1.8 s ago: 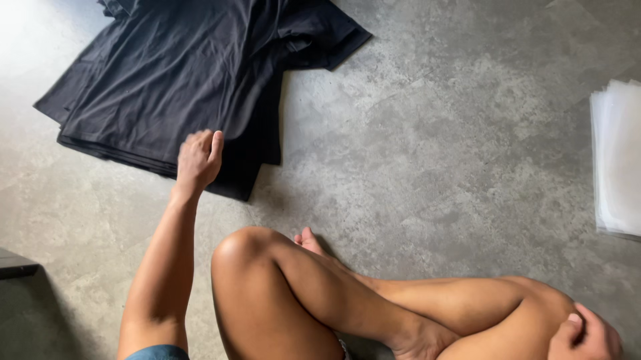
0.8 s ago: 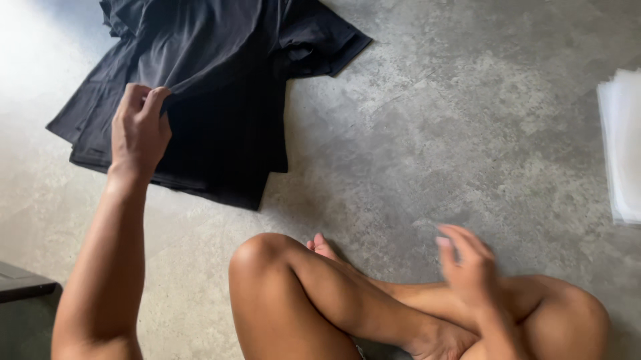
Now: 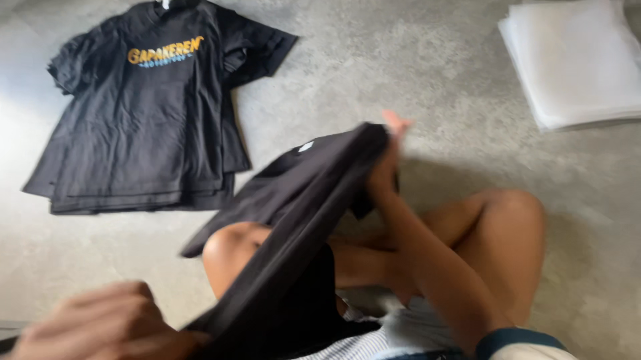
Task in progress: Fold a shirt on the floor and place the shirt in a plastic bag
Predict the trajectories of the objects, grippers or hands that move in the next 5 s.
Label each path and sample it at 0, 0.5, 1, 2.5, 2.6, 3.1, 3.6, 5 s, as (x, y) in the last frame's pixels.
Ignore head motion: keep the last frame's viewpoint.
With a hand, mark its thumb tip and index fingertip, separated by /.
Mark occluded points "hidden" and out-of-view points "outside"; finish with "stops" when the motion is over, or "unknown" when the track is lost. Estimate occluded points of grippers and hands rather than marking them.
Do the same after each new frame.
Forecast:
black t-shirt: (295, 215) (374, 280) (367, 153) (349, 106) (345, 114) (354, 111) (360, 118) (370, 120)
left hand: (186, 359)/(211, 346) (168, 335)/(166, 274) (251, 119)/(234, 138) (294, 175)/(269, 157) (295, 175)/(270, 159) (356, 194)/(341, 187) (388, 193)/(381, 196) (325, 187)/(306, 156)
right hand: (401, 128)/(386, 114) outside (629, 83)/(624, 13) (417, 157)/(420, 163) (421, 151)/(423, 158) (408, 172)/(425, 163) (449, 151)/(452, 155) (426, 171)/(447, 158)

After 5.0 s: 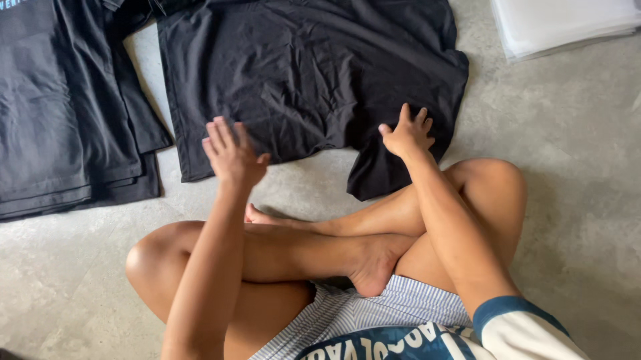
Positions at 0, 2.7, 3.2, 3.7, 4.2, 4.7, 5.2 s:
black t-shirt: (311, 70) (289, 67) (313, 82) (313, 84) (317, 85) (320, 100) (318, 90)
left hand: (269, 160)/(239, 124) (213, 53)/(194, 3) (218, 182)/(201, 143) (210, 211)/(212, 182) (225, 196)/(205, 161) (203, 212)/(208, 187) (201, 194)/(201, 186)

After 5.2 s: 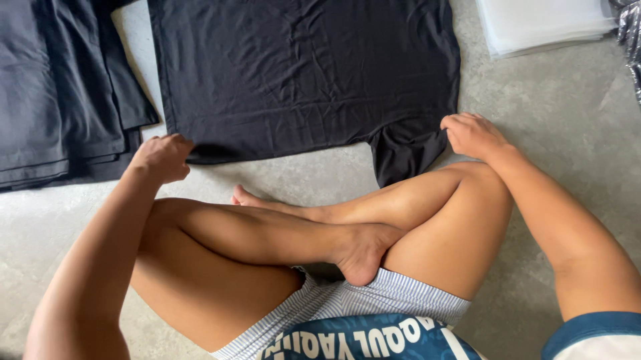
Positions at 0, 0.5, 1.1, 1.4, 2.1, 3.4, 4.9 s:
black t-shirt: (309, 65) (301, 47) (300, 48) (297, 40) (307, 48) (308, 49) (319, 61)
left hand: (186, 165)/(186, 158) (149, 94)/(151, 87) (155, 43)/(139, 32) (166, 79)/(144, 67) (165, 100)/(152, 85) (170, 103)/(158, 106) (162, 161)/(169, 151)
right hand: (446, 133)/(441, 126) (457, 65)/(452, 60) (454, 14)/(447, 19) (457, 60)/(461, 61) (466, 71)/(465, 75) (458, 70)/(470, 71) (468, 93)/(472, 91)

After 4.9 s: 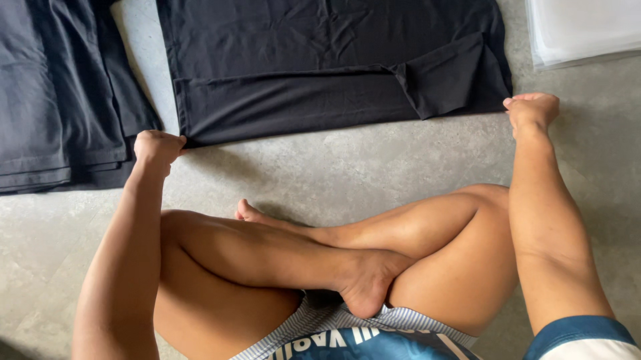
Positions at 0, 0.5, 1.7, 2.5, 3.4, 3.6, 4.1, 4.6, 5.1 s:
black t-shirt: (339, 60) (330, 54) (326, 53) (333, 49) (325, 46) (325, 46) (325, 46) (336, 45) (337, 55)
left hand: (167, 163)/(175, 151) (303, 110)/(292, 78) (361, 86)/(351, 94) (409, 47)/(403, 29) (422, 75)/(417, 45) (419, 75)/(414, 43) (336, 105)/(334, 72) (186, 142)/(191, 158) (194, 134)/(187, 138)
right hand: (507, 101)/(512, 99) (339, 101)/(341, 73) (484, 55)/(488, 50) (479, 32)/(490, 37) (462, 41)/(465, 24) (462, 45)/(477, 21) (495, 61)/(505, 49) (503, 90)/(511, 89) (511, 86)/(512, 87)

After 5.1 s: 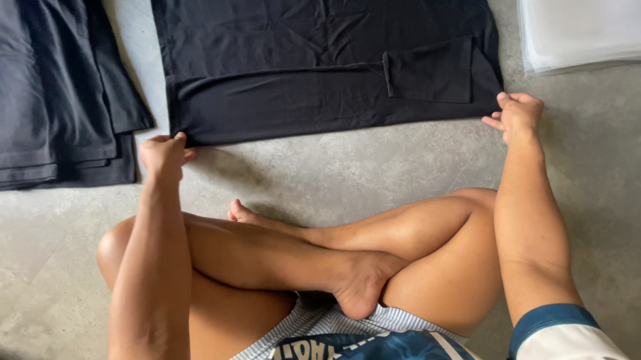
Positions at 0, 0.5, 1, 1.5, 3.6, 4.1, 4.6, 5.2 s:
black t-shirt: (330, 58) (336, 65) (336, 69) (320, 74) (320, 74) (315, 94) (319, 94) (319, 107)
left hand: (184, 134)/(176, 137) (178, 143)/(164, 156) (176, 163)/(177, 163) (198, 104)/(191, 80) (194, 104)/(160, 98) (147, 35)/(148, 38) (147, 40)/(159, 34) (163, 112)/(169, 112)
right hand: (500, 94)/(501, 95) (508, 103)/(510, 98) (495, 103)/(504, 99) (434, 79)/(446, 56) (443, 72)/(466, 36) unknown

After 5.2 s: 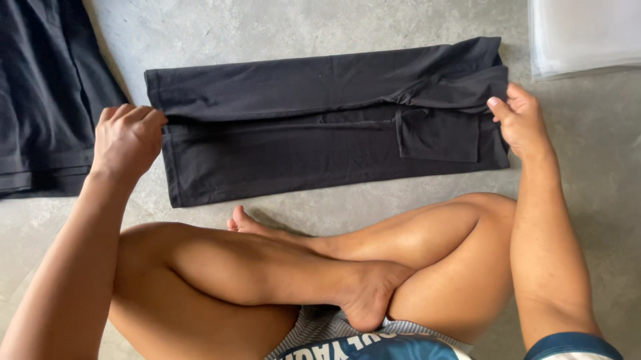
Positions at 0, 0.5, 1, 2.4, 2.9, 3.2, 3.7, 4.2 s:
black t-shirt: (330, 122) (329, 124) (330, 120) (344, 122) (351, 121) stops
left hand: (154, 124)/(161, 123) (159, 136)/(160, 135) (312, 137)/(301, 112) (403, 59)/(399, 54) (407, 77)/(420, 55) (341, 87)/(344, 56) (182, 76)/(173, 67) (194, 78)/(182, 59)
right hand: (490, 101)/(497, 100) (480, 113)/(498, 120) (480, 105)/(478, 96) (489, 45)/(490, 59) (486, 45)/(505, 27) (445, 63)/(461, 37) (453, 60)/(468, 34) (429, 77)/(446, 49)

